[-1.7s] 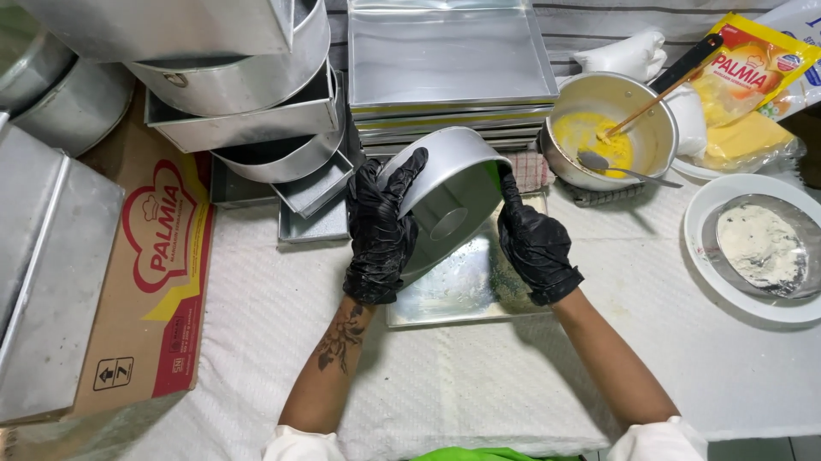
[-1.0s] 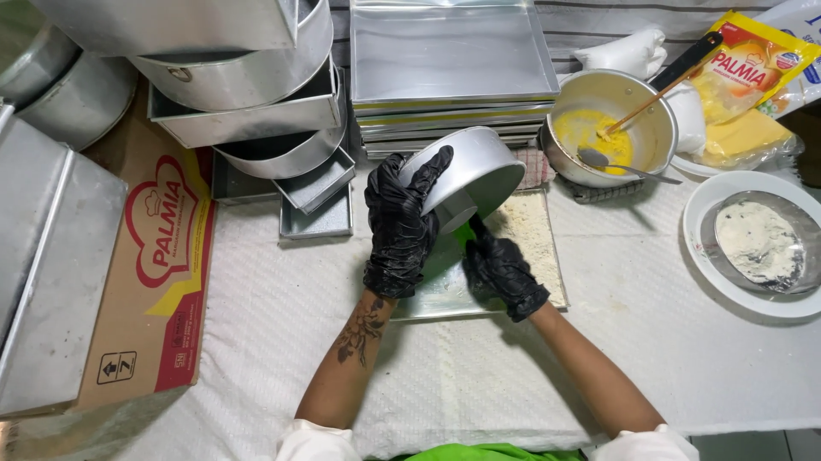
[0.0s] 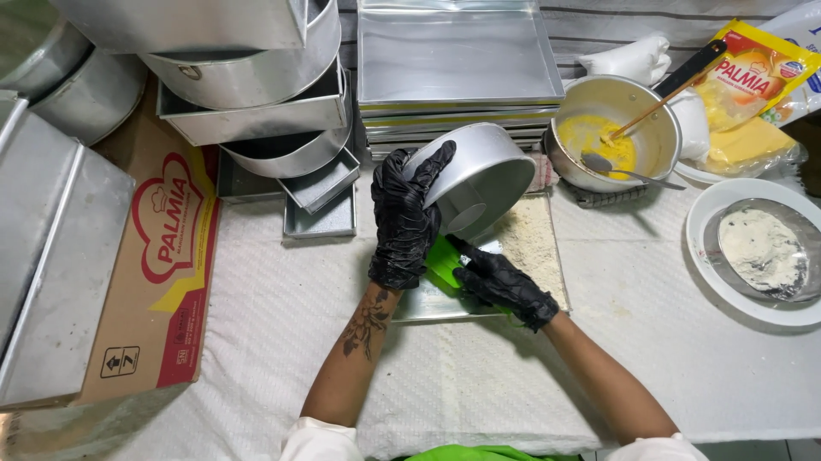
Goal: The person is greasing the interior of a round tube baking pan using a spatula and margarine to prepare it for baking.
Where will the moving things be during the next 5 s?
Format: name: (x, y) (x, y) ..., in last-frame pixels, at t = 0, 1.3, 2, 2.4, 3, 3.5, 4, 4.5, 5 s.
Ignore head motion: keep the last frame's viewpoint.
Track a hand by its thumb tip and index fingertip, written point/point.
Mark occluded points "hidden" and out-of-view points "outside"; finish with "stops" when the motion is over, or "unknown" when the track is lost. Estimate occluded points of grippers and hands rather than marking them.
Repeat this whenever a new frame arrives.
green plastic spatula: (455, 271) (501, 234) (492, 254) (503, 247) (503, 252) (511, 232) (505, 247) (521, 232) (486, 239)
left hand: (429, 199)/(437, 146) (427, 198)/(429, 144) (432, 189)/(428, 141) (429, 187)/(422, 141) (426, 194)/(424, 147) (415, 200)/(431, 146) (424, 200)/(431, 146) (412, 202)/(431, 145) (430, 194)/(429, 150)
right hand: (456, 271)/(452, 236) (507, 261)/(489, 236) (496, 274)/(496, 247) (505, 245)/(508, 245) (511, 253)/(510, 249) (525, 244)/(509, 226) (517, 260)/(512, 230) (523, 258)/(508, 233) (485, 244)/(486, 234)

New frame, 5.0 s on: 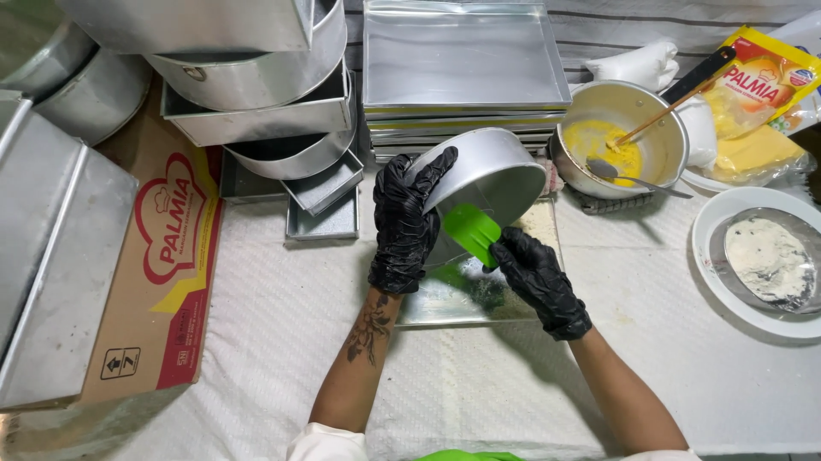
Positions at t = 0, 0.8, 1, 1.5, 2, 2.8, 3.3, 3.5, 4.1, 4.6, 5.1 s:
round aluminum tube pan: (473, 190) (480, 191) (481, 190) (463, 206) (447, 174) (465, 109) (476, 118) (489, 128) (492, 98) (456, 147) (455, 129)
green plastic spatula: (488, 246) (515, 245) (529, 230) (638, 299) (594, 253) (464, 216) (459, 224) (512, 249) (555, 176) (545, 112) (533, 143)
left hand: (432, 200)/(431, 156) (440, 210)/(448, 167) (439, 210)/(451, 169) (452, 234)/(445, 219) (392, 200)/(389, 174) (381, 162)/(371, 137) (395, 209)/(370, 161) (396, 201)/(364, 159) (414, 181)/(358, 154) (398, 170)/(371, 135) (386, 164)/(361, 145)
right hand: (486, 250)/(487, 241) (517, 252)/(526, 236) (527, 245)/(538, 227) (610, 319)/(602, 298) (623, 265)/(597, 255) (468, 193)/(480, 182) (466, 199)/(480, 187) (493, 195)/(508, 181) (550, 153)/(568, 132) (544, 144)/(553, 112) (526, 159)/(538, 129)

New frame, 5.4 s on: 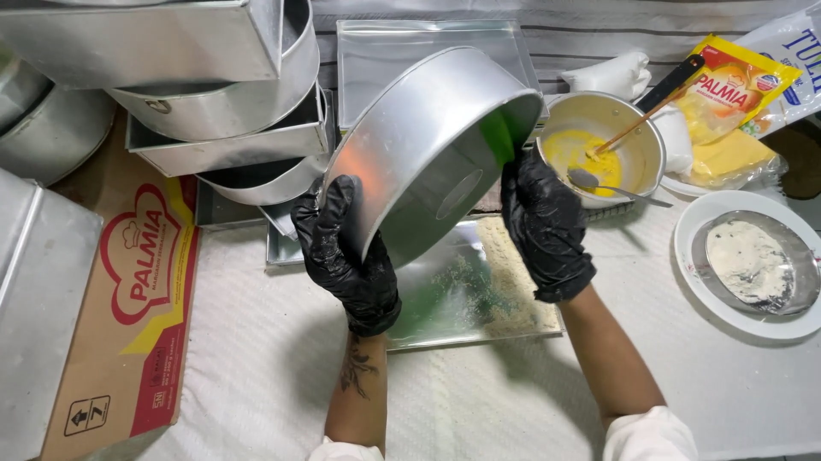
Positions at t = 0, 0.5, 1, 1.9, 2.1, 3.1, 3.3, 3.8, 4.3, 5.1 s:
round aluminum tube pan: (432, 156) (443, 154) (453, 156) (516, 201) (507, 182) (465, 154) (456, 150) (455, 149) (479, 170) (434, 154)
green plastic spatula: (507, 147) (541, 154) (495, 223) (554, 303) (541, 297) (479, 271) (476, 284) (479, 278) (486, 254) (516, 237)
left hand: (373, 207)/(345, 185) (370, 187)/(342, 180) (374, 186)/(347, 169) (425, 229)/(419, 218) (422, 221)/(421, 213) (375, 212)/(353, 189) (372, 210)/(346, 190) (370, 217)/(346, 195) (394, 256)/(380, 202) (359, 188)/(328, 166)
right hand: (507, 176)/(514, 154) (531, 170)/(538, 141) (494, 229)/(488, 209) (479, 260)/(488, 240) (469, 268)/(468, 247) (473, 287)/(465, 267) (484, 297)/(475, 278) (483, 276)/(485, 270) (494, 252)/(504, 234) (539, 276)/(526, 246)

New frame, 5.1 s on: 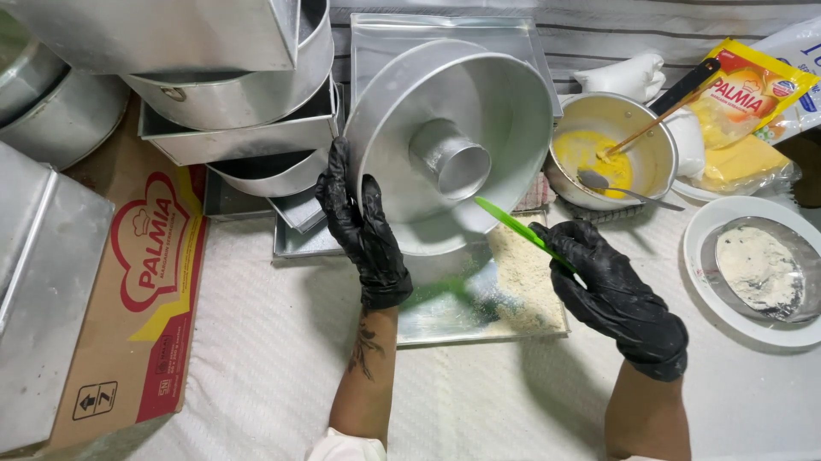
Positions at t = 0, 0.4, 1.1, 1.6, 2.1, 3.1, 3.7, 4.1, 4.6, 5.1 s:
round aluminum tube pan: (448, 146) (479, 194) (500, 221) (465, 209) (493, 211) (470, 189) (460, 155) (447, 154) (476, 161) (471, 164)
green plastic spatula: (526, 232) (540, 258) (467, 214) (507, 281) (454, 252) (454, 264) (443, 276) (486, 241) (485, 248) (496, 245)
left hand: (371, 178)/(341, 155) (397, 175)/(380, 145) (444, 184)/(433, 156) (392, 173)/(384, 150) (414, 172)/(402, 148) (403, 176)/(387, 144) (387, 193)/(366, 159) (391, 196)/(366, 162) (434, 237)/(411, 195) (402, 192)/(379, 161)
right hand: (548, 272)/(535, 242) (569, 276)/(554, 237) (504, 251)/(484, 216) (542, 293)/(520, 267) (495, 296)/(464, 266) (486, 297)/(479, 269) (487, 323)/(478, 285) (526, 287)/(500, 256) (507, 266)/(511, 248) (529, 281)/(517, 247)

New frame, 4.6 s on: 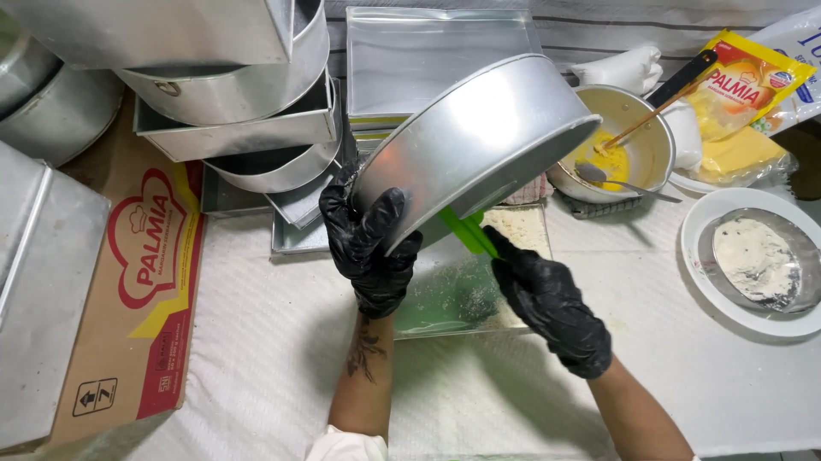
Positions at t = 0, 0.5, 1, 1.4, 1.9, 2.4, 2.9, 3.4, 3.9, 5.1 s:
round aluminum tube pan: (471, 154) (465, 157) (452, 164) (450, 162) (453, 164) (456, 165) (468, 166) (451, 162) (455, 158) (454, 137)
green plastic spatula: (482, 242) (493, 239) (593, 189) (538, 214) (576, 207) (600, 192) (576, 218) (476, 261) (482, 268) (515, 236)
left hand: (430, 231)/(406, 189) (397, 186)/(373, 155) (375, 158)/(348, 136) (370, 153)/(346, 139) (370, 161)/(346, 138) (369, 167)/(350, 136) (389, 172)/(358, 139) (376, 169)/(348, 141) (382, 164)/(351, 141) (378, 213)/(341, 173)
right hand: (504, 259)/(507, 242) (525, 274)/(514, 240) (573, 185)/(584, 176) (535, 197)/(543, 192) (548, 203)/(566, 193) (575, 198)/(588, 189) (518, 256)/(528, 242) (487, 281)/(480, 267) (468, 293)/(457, 273) (511, 235)/(511, 239)

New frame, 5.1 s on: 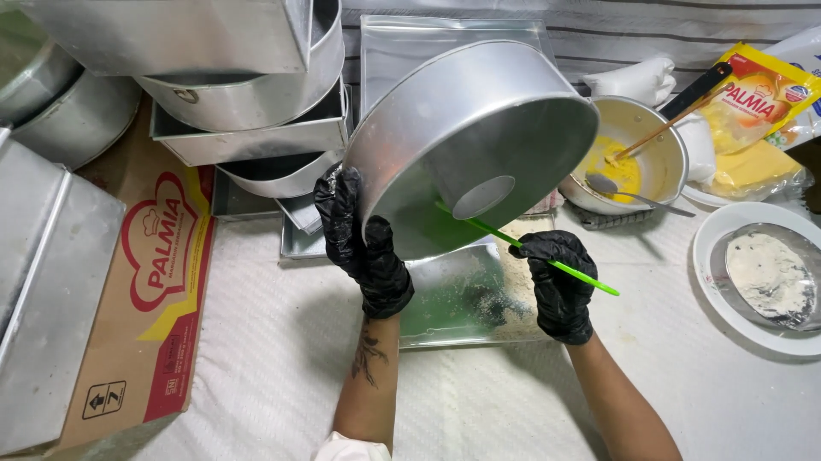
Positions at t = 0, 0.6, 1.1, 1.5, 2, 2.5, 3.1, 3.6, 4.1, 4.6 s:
round aluminum tube pan: (470, 149) (490, 144) (473, 170) (476, 150) (513, 179) (531, 194) (489, 150) (483, 158) (482, 163) (478, 140)
green plastic spatula: (526, 247) (553, 230) (643, 215) (543, 244) (551, 274) (521, 303) (526, 283) (557, 249) (537, 262) (502, 272)
left hand: (392, 222)/(355, 181) (397, 233)/(356, 186) (356, 230)/(327, 195) (385, 257)/(336, 203) (412, 209)/(379, 201) (424, 213)/(399, 199) (402, 189)/(376, 182) (393, 203)/(357, 184) (381, 231)/(337, 190) (387, 215)/(342, 185)
right hand: (522, 246)/(522, 250) (560, 218)/(569, 203) (605, 186)/(618, 187) (574, 219)/(584, 215) (541, 232)/(549, 228) (498, 289)/(502, 280) (539, 297)/(530, 286) (551, 266)/(552, 239) (530, 275)/(537, 258) (504, 290)/(505, 263)

